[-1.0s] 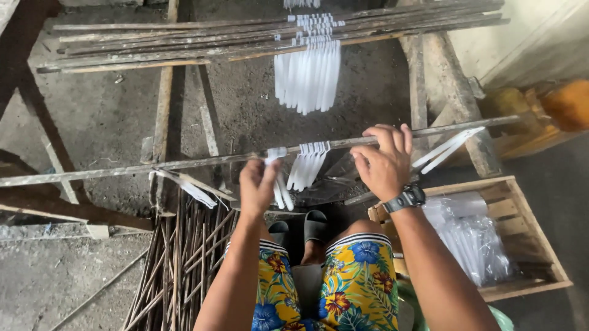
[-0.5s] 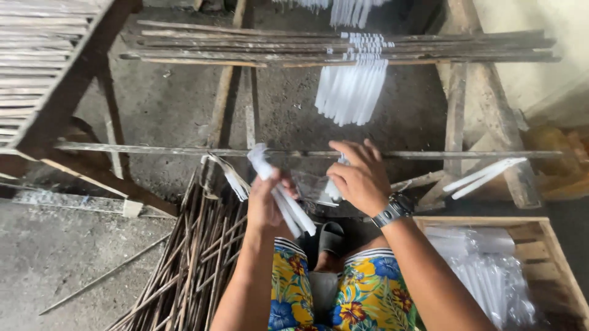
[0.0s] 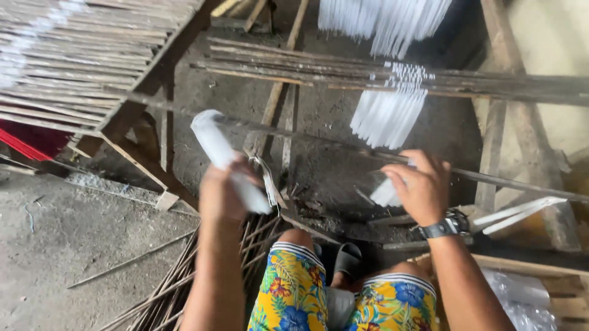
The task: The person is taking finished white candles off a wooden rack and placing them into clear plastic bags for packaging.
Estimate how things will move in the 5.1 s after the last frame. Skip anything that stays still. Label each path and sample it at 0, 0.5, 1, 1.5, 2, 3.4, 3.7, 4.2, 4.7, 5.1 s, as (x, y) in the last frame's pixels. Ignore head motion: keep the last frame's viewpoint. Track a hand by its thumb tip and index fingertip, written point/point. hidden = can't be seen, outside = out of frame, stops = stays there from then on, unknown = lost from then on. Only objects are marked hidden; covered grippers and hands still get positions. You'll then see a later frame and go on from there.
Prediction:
bunch of white candles: (228, 162) (116, 164) (386, 246) (358, 228) (372, 254) (353, 305) (351, 288) (352, 281) (340, 283) (348, 285)
clear plastic bag: (368, 191) (368, 198) (398, 278) (384, 267) (389, 275) (388, 230) (370, 231) (370, 251) (347, 270) (351, 277)
long thin wooden rod: (354, 149) (358, 162) (360, 167) stops
bunch of white candles with looped wicks: (390, 188) (392, 197) (402, 181) stops
left hand: (238, 161)/(242, 164) (138, 166)/(148, 167) (391, 270)/(385, 260) (376, 256)/(369, 245) (390, 278)/(372, 265) (374, 299)/(368, 308) (356, 281)/(358, 300) (362, 269)/(354, 260) (345, 264)/(350, 267) (342, 272)/(344, 278)
right hand: (389, 171)/(386, 169) (381, 178)/(379, 179) (394, 261)/(394, 261) (395, 266)/(401, 280) (394, 264)/(396, 280) (382, 258)/(382, 260) (375, 257)/(376, 259) (363, 267)/(365, 273) (350, 275)/(352, 279) (356, 271)/(355, 278)

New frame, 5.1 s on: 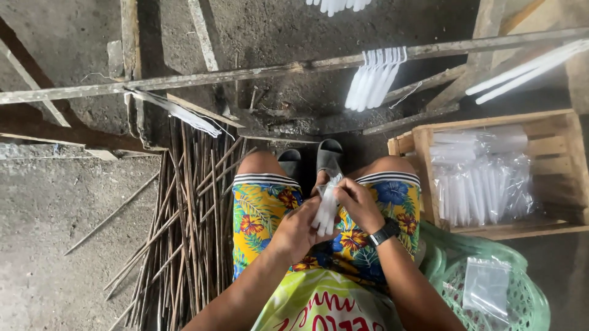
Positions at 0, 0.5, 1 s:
bunch of white candles: (328, 206) (329, 202) (328, 234)
clear plastic bag: (329, 198) (336, 191) (328, 234)
left hand: (318, 198)/(323, 199) (322, 204)/(325, 196) (309, 256)/(310, 260)
right hand: (334, 190)/(335, 196) (337, 197)/(341, 209) (344, 268)/(347, 269)

